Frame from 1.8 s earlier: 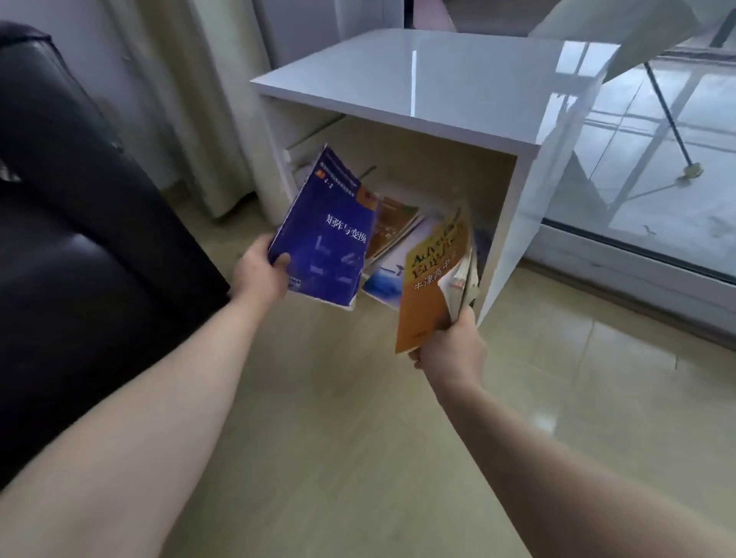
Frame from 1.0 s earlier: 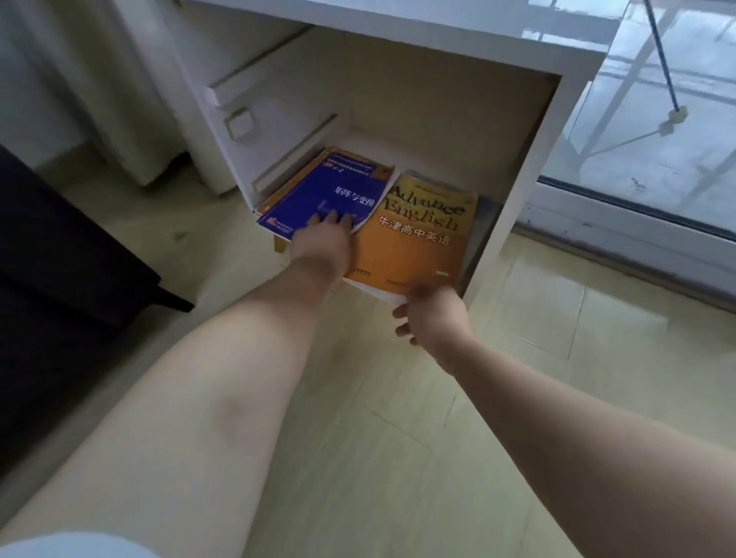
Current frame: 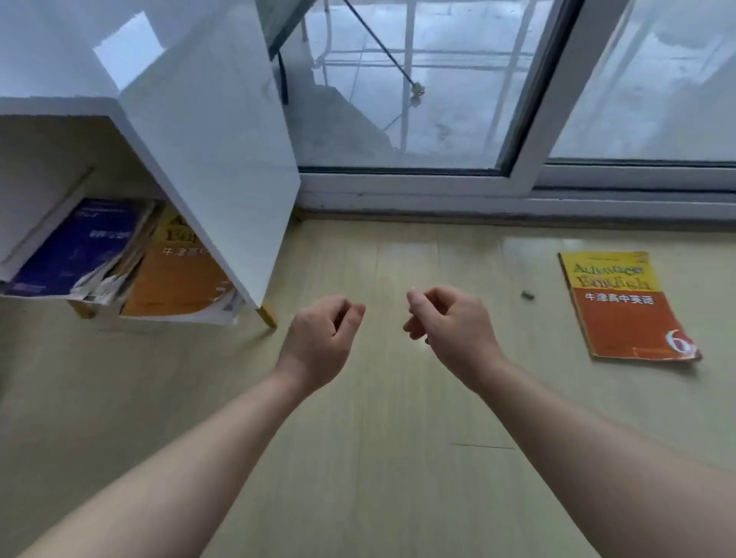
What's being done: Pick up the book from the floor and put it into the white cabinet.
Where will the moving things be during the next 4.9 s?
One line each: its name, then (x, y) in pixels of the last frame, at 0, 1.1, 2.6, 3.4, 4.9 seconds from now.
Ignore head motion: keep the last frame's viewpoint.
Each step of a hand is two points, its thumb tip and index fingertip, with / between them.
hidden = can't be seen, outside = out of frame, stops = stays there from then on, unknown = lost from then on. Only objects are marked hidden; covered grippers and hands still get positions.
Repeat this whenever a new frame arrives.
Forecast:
pink and white physics textbook with lightning cover: hidden outside outside outside (625, 405)
red-orange and yellow Advance English 6 textbook: (624, 306) (624, 306) (624, 306) (628, 331) (480, 265)
left hand: (360, 304)/(349, 330) outside outside (670, 388)/(635, 391) (408, 336)/(424, 339)
right hand: (412, 291)/(412, 316) outside outside outside (709, 448)/(691, 436)

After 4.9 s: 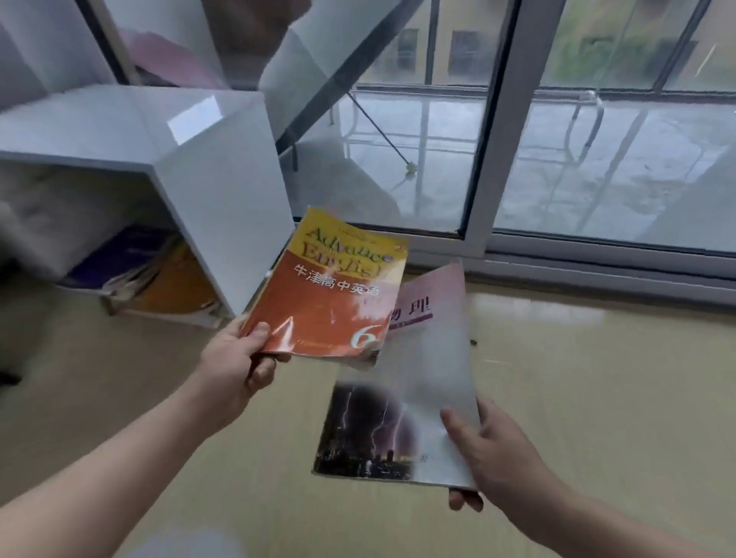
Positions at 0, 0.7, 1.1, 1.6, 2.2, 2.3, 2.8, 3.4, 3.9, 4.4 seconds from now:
pink and white physics textbook with lightning cover: (408, 385) (132, 366) (148, 253) (141, 315) hidden hidden hidden hidden hidden hidden
red-orange and yellow Advance English 6 textbook: (333, 288) outside (30, 267) (130, 269) (125, 281) (125, 281) hidden hidden hidden hidden
left hand: (266, 327)/(275, 329) outside (21, 327)/(20, 326) (101, 297)/(104, 298) (271, 323)/(263, 328) (327, 303)/(321, 310) outside unknown
right hand: (441, 408)/(435, 402) (154, 379)/(152, 379) (143, 275)/(146, 285) (189, 332)/(186, 334) (318, 317)/(308, 322) (370, 309)/(358, 315) outside unknown

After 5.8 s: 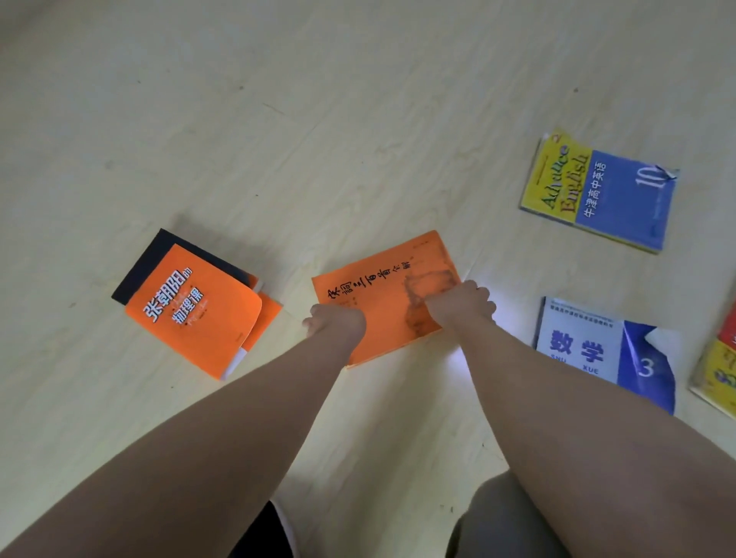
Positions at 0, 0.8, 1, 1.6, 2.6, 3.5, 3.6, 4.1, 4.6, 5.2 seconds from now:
orange poetry book with ink mountain drawing: (389, 296) (341, 272) (326, 256) (240, 290) (287, 268) outside outside hidden hidden hidden
bright orange and black physics lecture book: (193, 305) (193, 305) (198, 306) (192, 309) (249, 309) (705, 396) outside outside hidden hidden
left hand: (342, 323)/(321, 319) (263, 281)/(263, 282) (172, 281)/(159, 274) (166, 285)/(132, 288) (220, 277)/(217, 285) (688, 353)/(686, 329) outside unknown
right hand: (428, 297)/(462, 294) (384, 277)/(391, 267) (352, 280)/(360, 272) (271, 326)/(282, 307) (318, 299)/(333, 282) outside outside unknown

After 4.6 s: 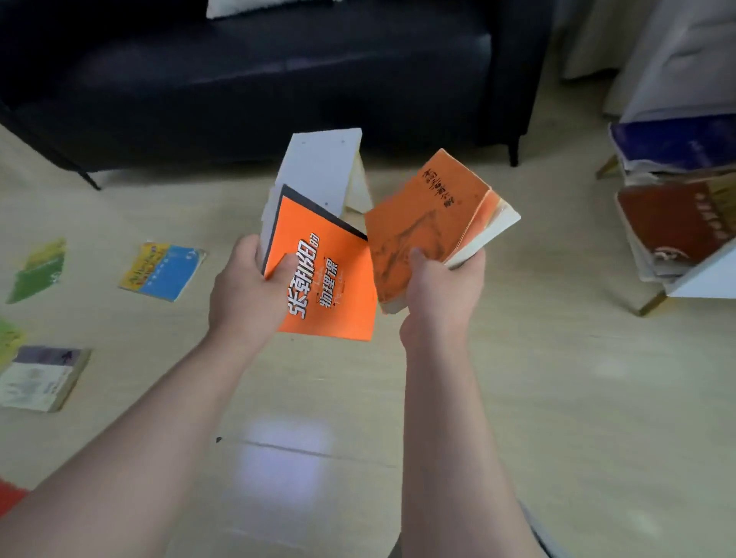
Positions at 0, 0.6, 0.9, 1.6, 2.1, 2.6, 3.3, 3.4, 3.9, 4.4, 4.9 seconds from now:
orange poetry book with ink mountain drawing: (431, 224) outside (649, 265) (625, 77) (651, 81) (606, 43) stops
bright orange and black physics lecture book: (322, 270) (578, 220) (591, 190) (493, 68) (486, 74) (508, 80) (550, 115) (558, 110) (551, 85) (601, 128) (690, 117)
left hand: (291, 253)/(275, 256) (543, 182)/(523, 175) (591, 164)/(572, 157) (506, 69)/(492, 78) (494, 84)/(484, 95) (511, 93)/(504, 99) (533, 78)/(541, 100) (541, 90)/(554, 109) (542, 82)/(540, 100) (529, 80)/(523, 107) (512, 91)/(505, 106)
right hand: (418, 254)/(439, 236) (656, 292)/(669, 271) (656, 337)/(661, 326) (665, 128)/(693, 131) (666, 127)/(682, 110) (584, 103)/(567, 125) (599, 118)/(593, 134) (614, 111)/(603, 131) (609, 80)/(597, 101) (653, 131)/(644, 146) (714, 124)/outside

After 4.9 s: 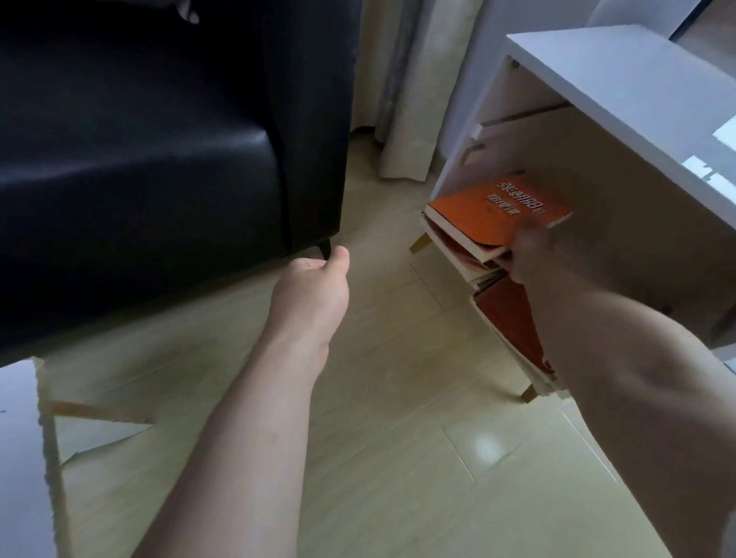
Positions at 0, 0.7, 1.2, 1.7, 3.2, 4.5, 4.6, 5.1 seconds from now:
bright orange and black physics lecture book: (498, 213) (484, 218) (494, 216) (511, 222) stops
left hand: (337, 240)/(340, 273) (367, 258)/(360, 273) (372, 250)/(371, 266) (286, 261)/(279, 274) unknown
right hand: (513, 215)/(530, 225) (449, 267)/(473, 242) (454, 249)/(474, 252) (330, 263)/(310, 253) unknown

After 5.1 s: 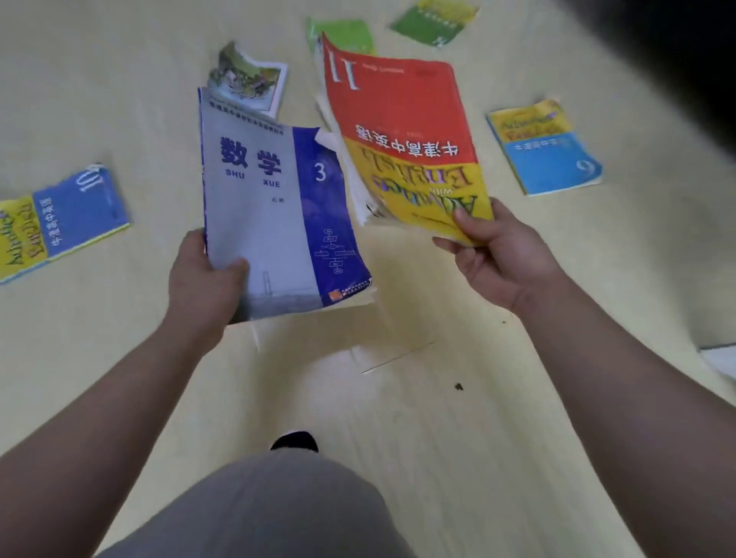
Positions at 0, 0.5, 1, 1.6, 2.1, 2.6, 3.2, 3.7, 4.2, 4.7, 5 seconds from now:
light and dark blue math 3 textbook: (279, 213) (646, 209) hidden hidden hidden hidden hidden hidden hidden hidden hidden
red and yellow Advance English 11 textbook: (403, 140) outside hidden hidden hidden hidden hidden hidden hidden hidden hidden
left hand: (241, 264)/(225, 233) (566, 174)/(582, 134) outside unknown
right hand: (451, 213)/(455, 199) outside unknown

